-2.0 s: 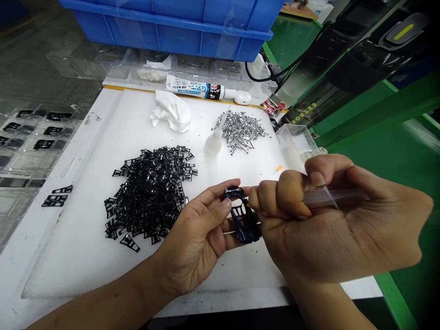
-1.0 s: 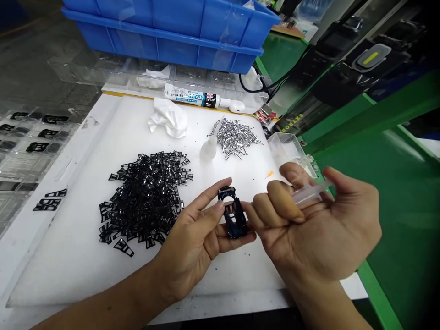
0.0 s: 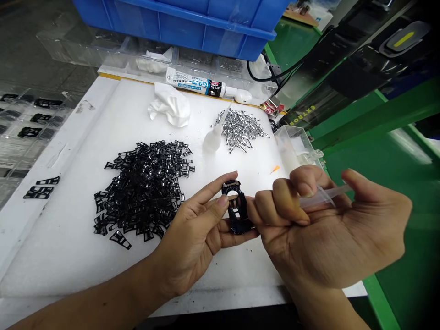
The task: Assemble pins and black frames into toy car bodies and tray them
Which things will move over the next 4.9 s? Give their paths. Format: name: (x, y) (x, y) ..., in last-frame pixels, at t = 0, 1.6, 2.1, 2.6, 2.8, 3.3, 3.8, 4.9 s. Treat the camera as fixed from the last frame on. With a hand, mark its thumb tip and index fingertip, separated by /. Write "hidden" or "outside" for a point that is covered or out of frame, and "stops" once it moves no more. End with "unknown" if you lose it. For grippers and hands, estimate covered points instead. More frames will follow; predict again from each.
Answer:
dark blue toy car body: (238, 207) (273, 298) (244, 216) (242, 215) (242, 215) (253, 215) (272, 232) (275, 239)
clear syringe with orange tip: (309, 200) hidden (274, 173) stops
left hand: (231, 196)/(237, 173) (282, 286)/(303, 264) (235, 198)/(240, 182) (236, 198)/(239, 182) (239, 202)/(243, 184) (247, 209)/(248, 188) (263, 243)/(268, 230) (270, 248)/(269, 254)
right hand: (355, 174)/(315, 196) (229, 172)/(219, 159) (276, 244)/(263, 224) (268, 242)/(253, 225) (266, 240)/(249, 222) (274, 241)/(272, 212) (278, 240)/(301, 228) (283, 242)/(292, 241)

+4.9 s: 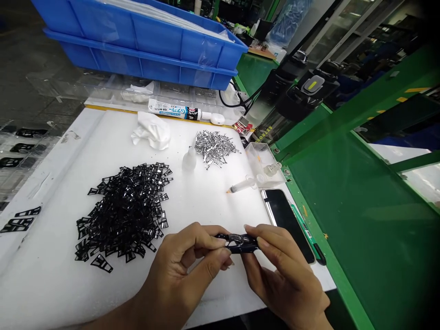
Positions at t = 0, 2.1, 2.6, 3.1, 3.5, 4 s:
dark blue toy car body: hidden hidden hidden hidden (218, 227) (208, 230)
small silver pin: hidden hidden hidden hidden (235, 158) (241, 148)

